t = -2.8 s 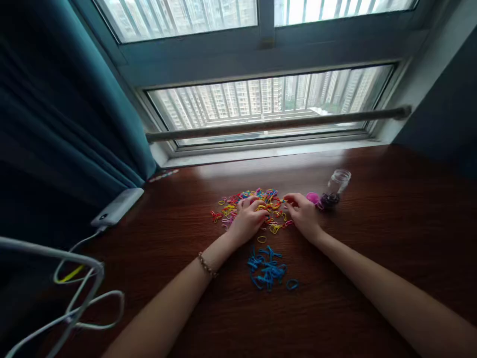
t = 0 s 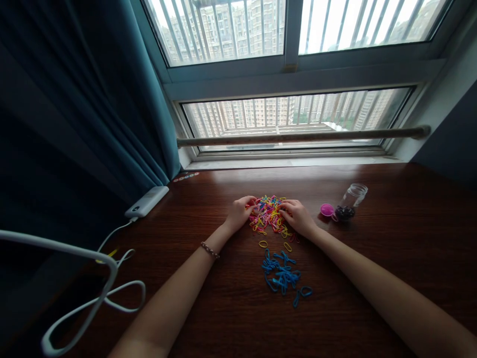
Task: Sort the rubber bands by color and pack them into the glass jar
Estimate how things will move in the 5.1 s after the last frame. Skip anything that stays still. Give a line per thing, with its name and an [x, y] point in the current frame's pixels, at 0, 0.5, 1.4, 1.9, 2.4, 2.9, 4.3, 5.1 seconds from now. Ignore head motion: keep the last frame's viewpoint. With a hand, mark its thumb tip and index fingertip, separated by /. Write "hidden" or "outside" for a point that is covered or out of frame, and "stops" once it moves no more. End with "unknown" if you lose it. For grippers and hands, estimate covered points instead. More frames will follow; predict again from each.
left hand: [256, 206]/[258, 201] [252, 204]/[255, 200] [251, 208]/[253, 207] [256, 213]/[256, 212] [257, 213]/[258, 213] [254, 208]/[255, 208] [275, 222]/[271, 228] [256, 208]/[258, 206]
right hand: [281, 212]/[277, 209] [292, 200]/[287, 202] [290, 205]/[288, 205] [291, 205]/[290, 207] [294, 202]/[292, 201] [285, 230]/[283, 230] [293, 209]/[279, 205] [297, 202]/[290, 201]

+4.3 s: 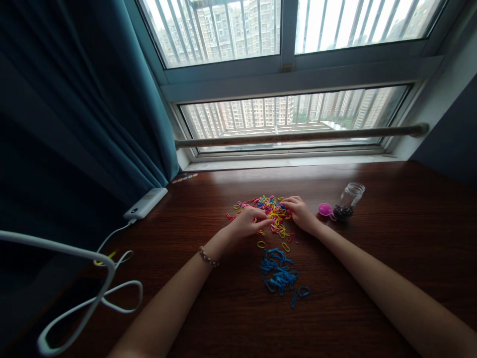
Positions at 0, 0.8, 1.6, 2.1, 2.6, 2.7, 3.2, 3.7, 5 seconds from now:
left hand: [273, 222]/[269, 229] [254, 208]/[256, 206] [253, 208]/[257, 206] [252, 208]/[254, 209] [264, 211]/[264, 210] [271, 221]/[270, 219] [272, 219]/[271, 225] [253, 208]/[259, 206] [251, 206]/[251, 204]
right hand: [290, 209]/[277, 205] [295, 202]/[288, 201] [288, 204]/[285, 206] [281, 214]/[277, 214] [290, 208]/[287, 204] [290, 207]/[287, 204] [293, 201]/[289, 200] [275, 233]/[272, 232] [290, 204]/[286, 203]

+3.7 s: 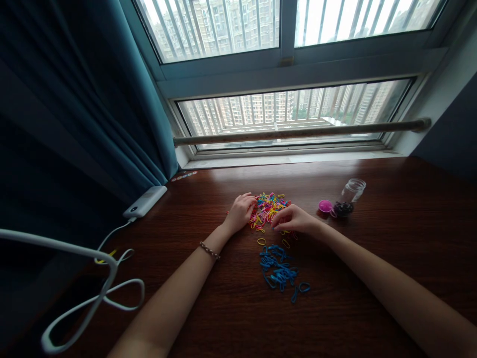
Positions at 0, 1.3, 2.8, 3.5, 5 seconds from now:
left hand: [253, 206]/[259, 203] [251, 203]/[251, 201] [293, 251]/[284, 250] [253, 206]/[260, 204] [281, 232]/[284, 234]
right hand: [275, 230]/[272, 229] [290, 201]/[286, 200] [286, 205]/[277, 202] [282, 204]/[280, 203] [284, 200]/[278, 200]

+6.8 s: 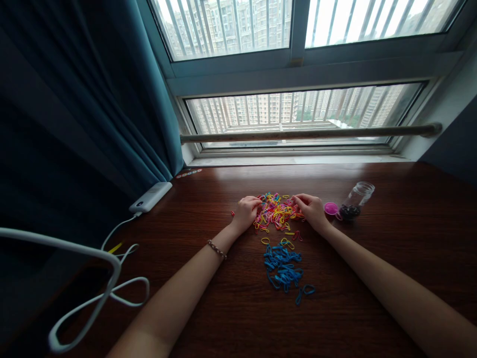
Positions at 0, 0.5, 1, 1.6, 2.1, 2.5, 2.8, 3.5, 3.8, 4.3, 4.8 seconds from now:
left hand: [258, 205]/[264, 205] [257, 203]/[258, 202] [272, 214]/[274, 211] [264, 206]/[266, 206] [266, 212]/[263, 212] [264, 208]/[263, 209] [263, 206]/[263, 208] [258, 203]/[259, 203] [255, 201]/[257, 201] [252, 199]/[252, 202] [252, 197]/[252, 198]
right hand: [294, 197]/[291, 201] [293, 201]/[288, 199] [289, 206]/[285, 199] [289, 205]/[286, 200] [290, 204]/[287, 200] [292, 205]/[289, 200] [295, 202]/[292, 197] [294, 203]/[291, 203] [293, 203]/[289, 203] [296, 200]/[291, 200] [289, 244]/[278, 243]

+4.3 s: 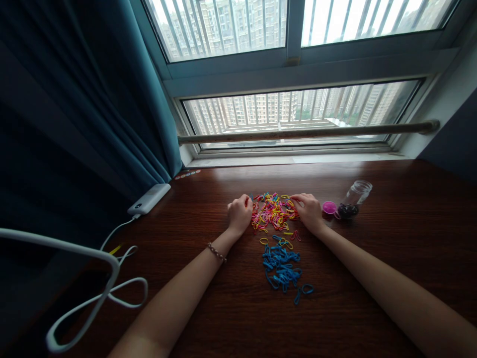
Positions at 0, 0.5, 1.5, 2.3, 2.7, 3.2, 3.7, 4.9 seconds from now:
left hand: [250, 199]/[251, 203] [250, 198]/[250, 199] [258, 203]/[259, 199] [255, 199]/[260, 200] [251, 200]/[250, 199] [253, 198]/[253, 200] [261, 205]/[261, 205] [264, 209]/[265, 211]
right hand: [294, 200]/[289, 200] [286, 245]/[276, 243] [289, 207]/[287, 208] [291, 202]/[290, 203] [291, 203]/[289, 203] [294, 200]/[290, 198] [291, 202]/[292, 196] [298, 185]/[300, 189]

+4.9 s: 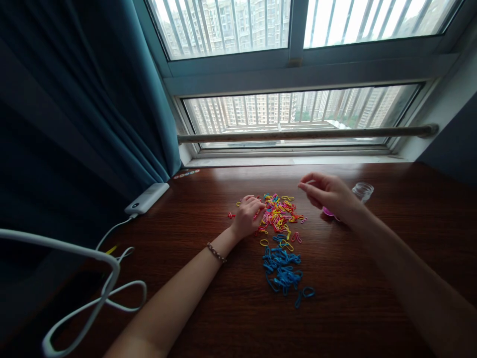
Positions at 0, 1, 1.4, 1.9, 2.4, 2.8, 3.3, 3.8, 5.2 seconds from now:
pile of blue rubber bands: [282, 267] [282, 267] [282, 267] [282, 267] [282, 267] [282, 267] [282, 267] [287, 276] [285, 279]
left hand: [265, 210]/[266, 212] [281, 236]/[276, 239] [277, 236]/[277, 237] unknown
right hand: [301, 187]/[302, 191] [354, 184]/[358, 182] [291, 241]/[289, 239] [293, 242]/[286, 241] [298, 245]/[292, 242] [299, 235]/[296, 232] [294, 234]/[294, 231] [294, 212]/[293, 213] [283, 196]/[280, 195]

